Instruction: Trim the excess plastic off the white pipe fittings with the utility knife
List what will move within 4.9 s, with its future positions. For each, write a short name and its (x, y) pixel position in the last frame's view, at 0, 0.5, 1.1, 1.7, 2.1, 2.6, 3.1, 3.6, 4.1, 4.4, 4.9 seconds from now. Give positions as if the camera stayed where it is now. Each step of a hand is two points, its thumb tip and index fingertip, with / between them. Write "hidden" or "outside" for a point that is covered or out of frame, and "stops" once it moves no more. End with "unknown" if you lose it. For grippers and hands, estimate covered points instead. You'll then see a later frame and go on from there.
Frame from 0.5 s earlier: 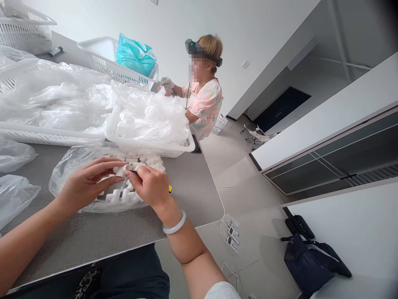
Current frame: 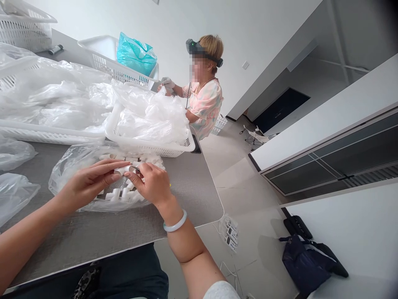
left hand: (117, 174)/(128, 165) (116, 174)/(129, 166) (116, 172)/(128, 166) (119, 176)/(131, 167) (120, 177)/(131, 166) (125, 179)/(128, 166) (123, 177)/(129, 167) (122, 177)/(130, 164) (121, 175)/(126, 165) (122, 175)/(125, 166) (116, 170)/(121, 166)
right hand: (122, 173)/(137, 177) (118, 176)/(136, 178) (121, 176)/(135, 180) (121, 175)/(135, 179) (122, 174)/(136, 180) (123, 171)/(136, 181) (119, 175)/(137, 180) (121, 175)/(136, 182) (119, 176)/(136, 182) (114, 180)/(136, 183) (121, 176)/(135, 182)

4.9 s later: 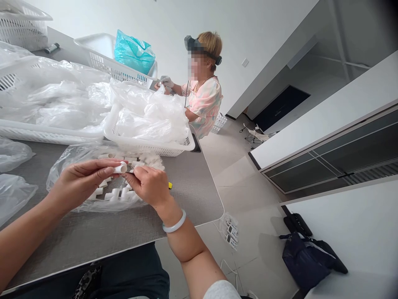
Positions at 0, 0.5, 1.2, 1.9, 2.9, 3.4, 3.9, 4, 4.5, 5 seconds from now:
left hand: (115, 170)/(120, 166) (117, 170)/(121, 163) (116, 173)/(122, 161) (115, 172)/(120, 160) (117, 177)/(118, 175) (119, 174)/(124, 162) (124, 176)/(127, 168) (124, 176)/(127, 167) (122, 181)/(128, 170) (121, 180)/(128, 166)
right hand: (120, 176)/(135, 182) (118, 177)/(134, 182) (116, 178)/(133, 182) (113, 178)/(134, 181) (121, 175)/(135, 180) (121, 171)/(132, 178) (121, 171)/(134, 180) (120, 172)/(134, 179) (124, 171)/(131, 176) (129, 168)/(131, 166)

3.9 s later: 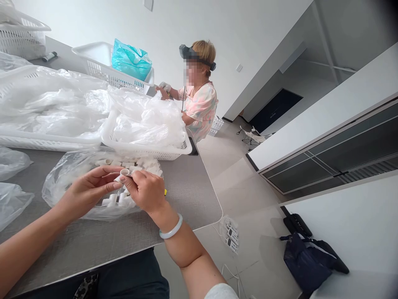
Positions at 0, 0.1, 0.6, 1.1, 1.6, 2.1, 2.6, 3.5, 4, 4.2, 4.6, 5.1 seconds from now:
white plastic tee pipe fitting: (123, 175) (122, 175) (122, 178) (121, 178) (119, 175) (116, 174) (119, 172) (121, 176) (116, 177) stops
yellow utility knife: (147, 184) (147, 183) (146, 184) (147, 184) (169, 184) (169, 183) (153, 183) (150, 184) stops
left hand: (122, 182)/(124, 174) (122, 182)/(124, 173) (120, 186)/(125, 175) (119, 185)/(126, 171) (119, 183)/(123, 169) (117, 182)/(119, 170) (115, 176)/(123, 168) (120, 183)/(124, 171) (118, 180)/(122, 173) (116, 181)/(121, 173) (115, 180)/(121, 171) (116, 178)/(119, 165)
right hand: (119, 177)/(132, 185) (117, 178)/(132, 184) (121, 176)/(129, 181) (126, 173)/(128, 172) (155, 172)/(151, 171) (153, 171)/(148, 171) (131, 174)/(127, 172) (115, 181)/(133, 188) stops

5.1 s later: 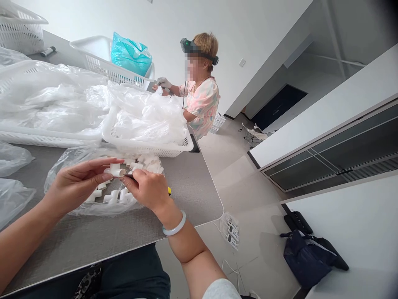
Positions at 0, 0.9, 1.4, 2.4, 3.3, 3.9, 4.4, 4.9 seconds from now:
left hand: (116, 175)/(119, 162) (114, 176)/(116, 170) (114, 164)/(127, 167) (114, 170)/(130, 170) (115, 168)/(126, 170) unknown
right hand: (115, 180)/(131, 185) (116, 178)/(131, 185) (124, 176)/(131, 182) (106, 184)/(132, 185) (106, 185)/(131, 183) (111, 180)/(131, 185) (100, 193)/(128, 186) (107, 186)/(127, 187)

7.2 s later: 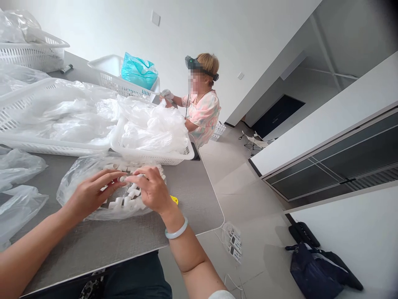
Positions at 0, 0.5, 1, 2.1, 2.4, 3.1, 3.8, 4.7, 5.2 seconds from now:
white plastic tee pipe fitting: (123, 179) (123, 169) (111, 165) (90, 152) (100, 159) (98, 172) (91, 172) (88, 172) (83, 174)
left hand: (120, 184)/(125, 179) (117, 177)/(119, 169) unknown
right hand: (140, 179)/(123, 179) (122, 179)/(115, 174) (116, 180)/(102, 185) (138, 160)/(125, 157) (93, 170)/(99, 145) (113, 163)/(105, 174) (114, 164)/(105, 164) (85, 179)/(93, 168) (74, 178)/(84, 174)

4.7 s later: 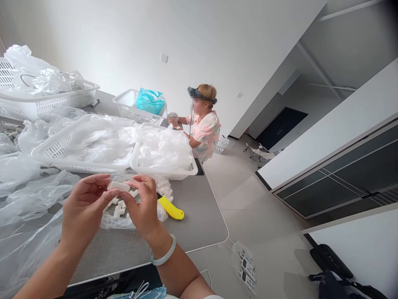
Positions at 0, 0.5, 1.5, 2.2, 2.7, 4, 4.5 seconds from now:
translucent white plastic bag: (103, 144) (103, 144) (101, 149) (106, 137) (115, 146) (121, 148) (117, 142)
left hand: (117, 187)/(109, 178) (114, 190)/(114, 184) (106, 156)/(102, 165) (101, 123)/(94, 121) (103, 142)/(102, 142) (114, 160)/(113, 150) unknown
right hand: (115, 192)/(120, 183) (110, 192)/(114, 188) (112, 159)/(113, 158) (117, 142)/(117, 144) (134, 146)/(132, 149) (140, 154)/(141, 154) (125, 161)/(128, 146)

